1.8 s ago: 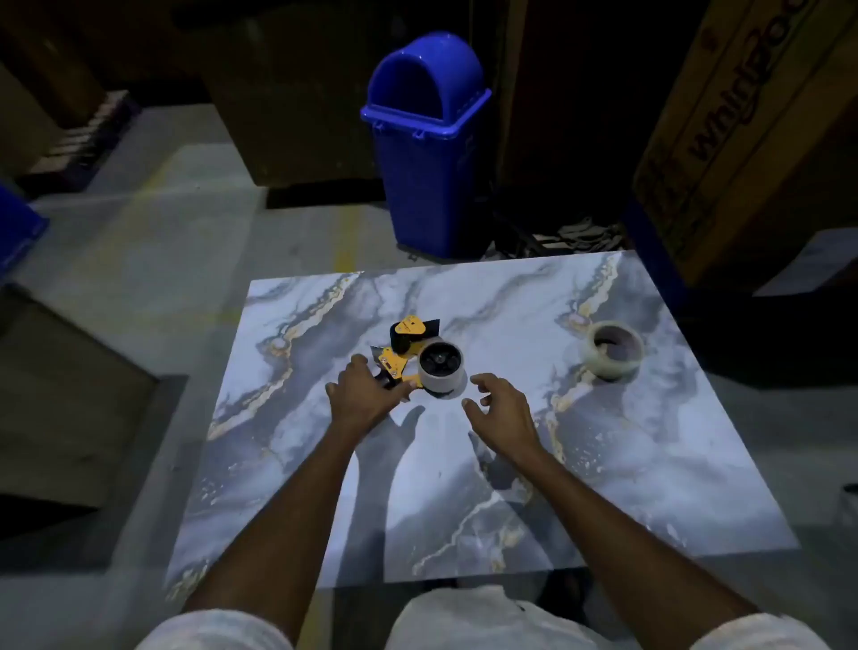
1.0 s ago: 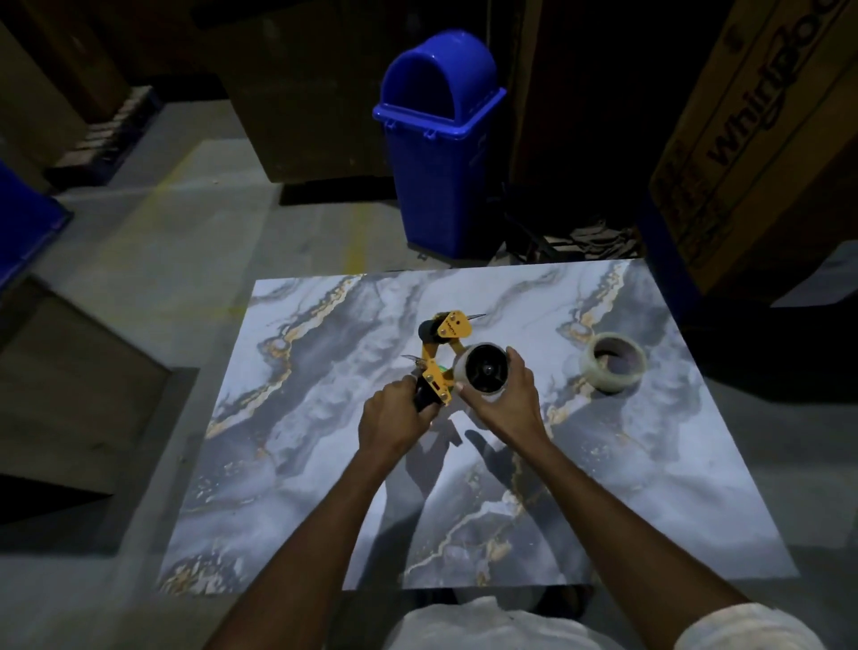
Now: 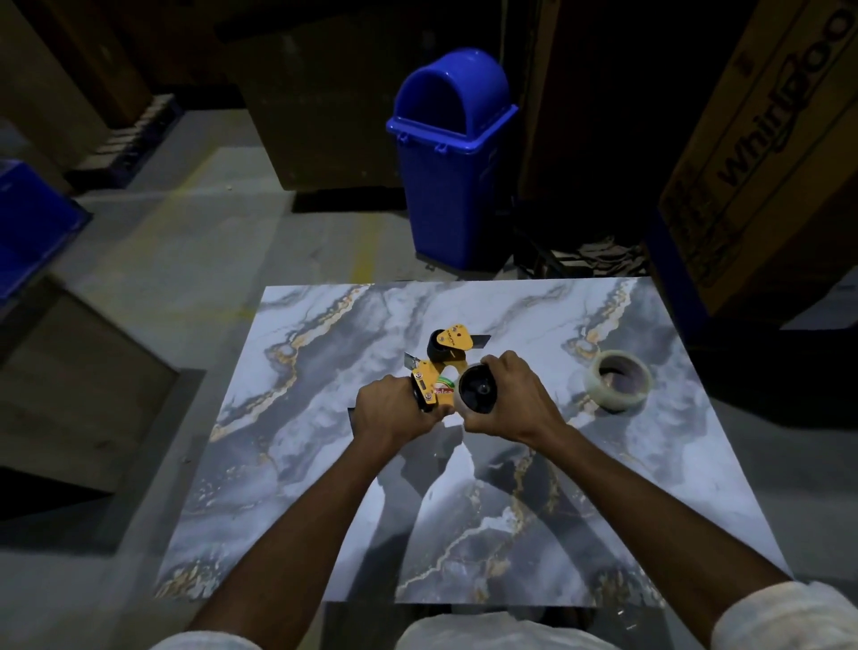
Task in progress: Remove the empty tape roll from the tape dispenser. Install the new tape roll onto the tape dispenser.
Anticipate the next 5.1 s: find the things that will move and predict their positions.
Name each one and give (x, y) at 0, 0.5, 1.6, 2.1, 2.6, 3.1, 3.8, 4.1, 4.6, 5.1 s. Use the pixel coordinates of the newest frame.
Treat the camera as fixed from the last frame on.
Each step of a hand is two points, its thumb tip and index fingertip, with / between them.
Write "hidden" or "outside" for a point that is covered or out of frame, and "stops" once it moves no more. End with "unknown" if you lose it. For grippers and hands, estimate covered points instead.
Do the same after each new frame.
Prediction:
yellow and black tape dispenser: (441, 373) (439, 361) (408, 358) (416, 374) (431, 378) (458, 377) (460, 376) (446, 365) (423, 357) (427, 356)
empty cardboard tape roll: (476, 389) (481, 370) (531, 391) (627, 445) (627, 454) (617, 456) stops
full clear tape roll: (618, 379) (618, 379) (618, 379) (618, 379) (618, 379) (620, 377) (581, 365) (543, 361) (500, 371) (474, 368)
left hand: (451, 404)/(412, 400) (453, 387)/(411, 385) (429, 385)/(389, 399) (444, 401)/(401, 414) (457, 401)/(416, 421) (484, 401)/(440, 421) (479, 402)/(440, 422) (455, 391)/(416, 403) (431, 379)/(387, 400) (421, 378)/(392, 393)
right hand: (461, 416)/(482, 374) (450, 387)/(495, 362) (514, 385)/(542, 386) (601, 454)/(652, 432) (611, 450)/(654, 429) (598, 395)/(644, 350) (578, 378)/(615, 339) (564, 376)/(542, 363) (501, 412)/(516, 336) (478, 409)/(475, 333)

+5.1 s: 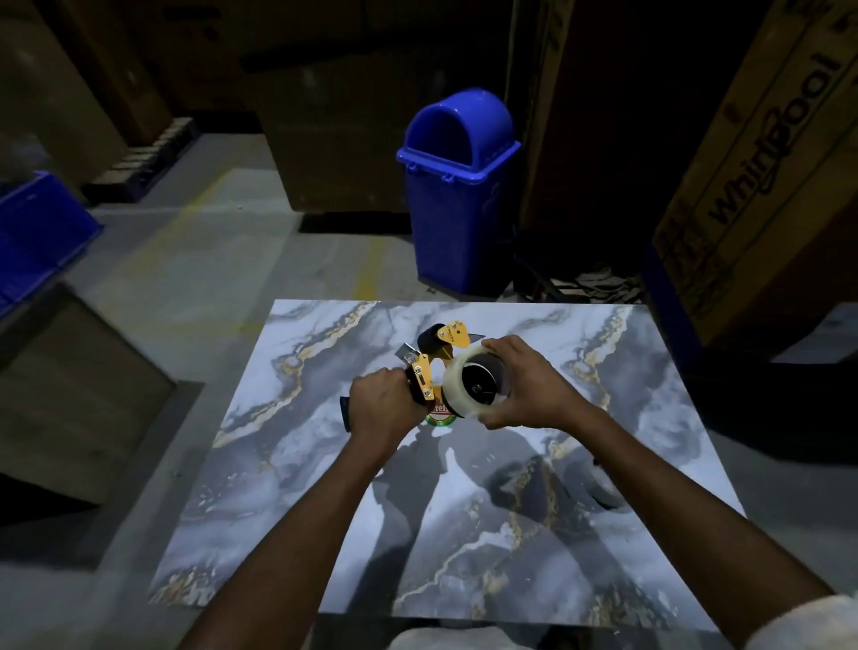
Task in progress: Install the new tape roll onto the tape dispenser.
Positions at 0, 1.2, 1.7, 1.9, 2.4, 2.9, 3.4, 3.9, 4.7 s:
yellow and black tape dispenser: (433, 369) (448, 423) (451, 418) (451, 418) (450, 419) (450, 419) (442, 419) (440, 418) (467, 364)
full clear tape roll: (477, 382) (484, 428) (482, 425) (481, 424) (481, 429) (481, 432) (483, 430) (475, 437) (488, 407)
left hand: (426, 390)/(398, 403) (473, 462)/(433, 392) (468, 445)/(433, 391) (465, 448)/(433, 391) (470, 467)/(431, 392) (476, 476)/(432, 389) (438, 459)/(418, 446) (433, 433)/(431, 445) (460, 373)/(454, 366)
right hand: (482, 420)/(480, 348) (477, 459)/(488, 401) (476, 455)/(488, 400) (468, 451)/(489, 403) (475, 458)/(490, 409) (473, 462)/(489, 408) (462, 453)/(506, 396) (453, 457)/(487, 430) (491, 411)/(490, 403)

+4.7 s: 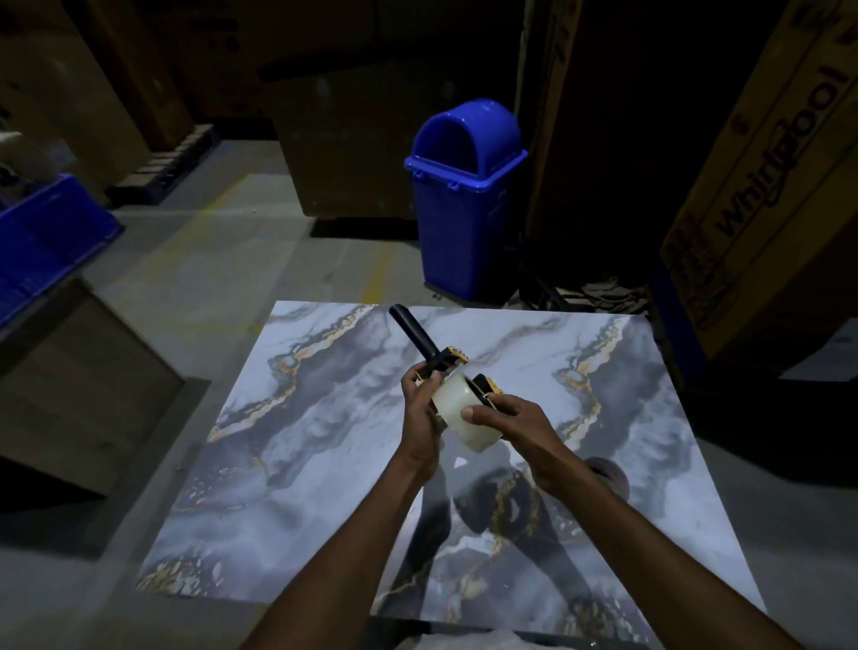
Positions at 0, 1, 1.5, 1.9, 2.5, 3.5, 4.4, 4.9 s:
yellow and black tape dispenser: (448, 367) (464, 340) (463, 328) (465, 323) (468, 320) (471, 330) (468, 342) (464, 346)
full clear tape roll: (468, 410) (492, 395) (487, 387) (492, 383) (489, 382) (492, 390) (482, 404) (477, 407)
left hand: (441, 375)/(438, 369) (462, 324)/(467, 326) (463, 306)/(464, 308) (463, 305)/(465, 307) (466, 298)/(471, 314) (471, 311)/(468, 312) (476, 322)/(477, 337) (468, 328)/(469, 339)
right hand: (466, 413)/(469, 406) (491, 381)/(500, 389) (501, 371)/(503, 393) (504, 366)/(510, 398) (508, 390)/(518, 406) (496, 374)/(500, 364) (487, 364)/(489, 366) (489, 382)/(487, 379)

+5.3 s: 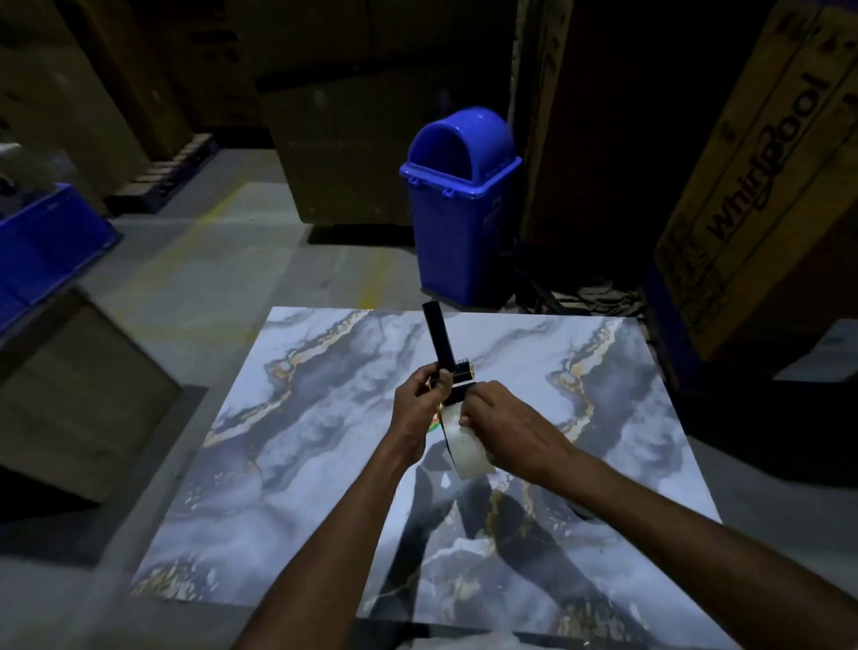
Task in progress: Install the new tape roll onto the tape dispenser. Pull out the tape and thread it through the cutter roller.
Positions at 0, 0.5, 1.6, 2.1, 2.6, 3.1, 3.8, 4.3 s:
yellow and black tape dispenser: (452, 375) (459, 412) (428, 463) (460, 449) (479, 428) (478, 409) (465, 399) (463, 389)
full clear tape roll: (468, 440) (461, 480) (473, 484) (490, 458) (508, 432) hidden hidden (488, 410)
left hand: (451, 375)/(455, 374) (456, 420)/(457, 411) (408, 498)/(377, 490) (435, 489)/(418, 478) (456, 470)/(445, 449) (452, 450)/(442, 423) (437, 433)/(434, 412) (444, 414)/(432, 419)
right hand: (467, 418)/(471, 417) (469, 444)/(461, 437) (458, 535)/(455, 522) (485, 488)/(479, 470) (494, 443)/(491, 448) (494, 415)/(507, 439) (494, 408)/(495, 411) (471, 432)/(490, 391)

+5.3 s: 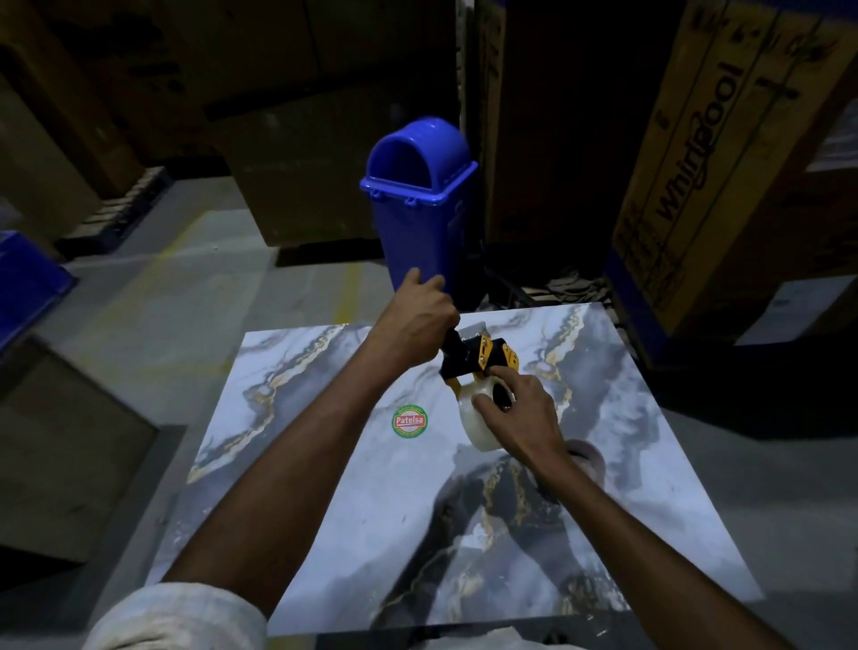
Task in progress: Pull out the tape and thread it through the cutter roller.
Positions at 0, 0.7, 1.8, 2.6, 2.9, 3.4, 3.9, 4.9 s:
yellow and black tape dispenser: (471, 355) (469, 353) (478, 388) (470, 417) (472, 412) (459, 405) (459, 393) (456, 418)
full clear tape roll: (485, 413) (482, 409) (497, 427) hidden hidden hidden hidden hidden
left hand: (428, 321)/(439, 328) (434, 322)/(443, 319) (428, 402)/(431, 393) (466, 464)/(448, 470) (465, 452)/(453, 459) (447, 450)/(437, 442) (448, 436)/(438, 433) (436, 417)/(469, 451)
right hand: (477, 397)/(486, 369) (475, 389)/(482, 389) (499, 390)/(497, 399) (490, 405)/(504, 430) (492, 411)/(502, 431) (476, 392)/(476, 408) (466, 390)/(463, 397) (468, 361)/(475, 380)

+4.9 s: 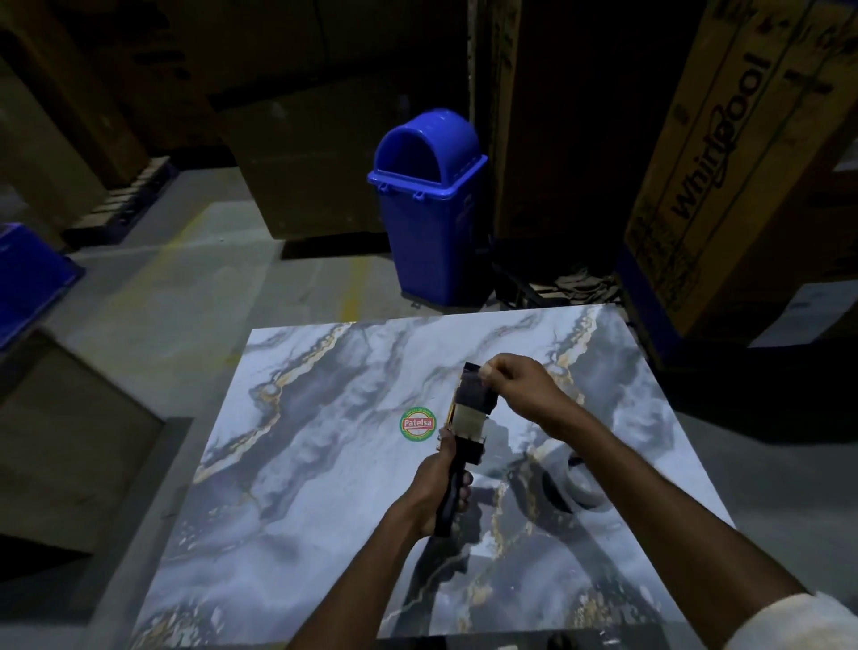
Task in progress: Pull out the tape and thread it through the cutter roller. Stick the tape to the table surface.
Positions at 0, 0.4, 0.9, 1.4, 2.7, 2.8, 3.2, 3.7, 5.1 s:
yellow and black tape dispenser: (468, 425) (447, 418) (458, 426) (463, 427) (444, 414) (444, 415) (442, 413) (446, 408) (458, 387)
full clear tape roll: hidden hidden hidden hidden (481, 394) (481, 394) (478, 393) (481, 393) (501, 368)
left hand: (447, 424)/(481, 459) (427, 419)/(460, 453) (442, 431)/(467, 462) (451, 438)/(471, 469) (438, 434)/(445, 437) (439, 429)/(441, 434) (442, 410)/(436, 425) (445, 406)/(439, 425) (419, 370)/(480, 413)
right hand: (481, 367)/(489, 388) (460, 398)/(461, 409) (476, 329)/(479, 346) (491, 354)/(500, 372) (494, 334)/(494, 351) (494, 334)/(494, 353) (488, 332)/(489, 348) (486, 345)/(486, 341) (438, 419)/(429, 423)

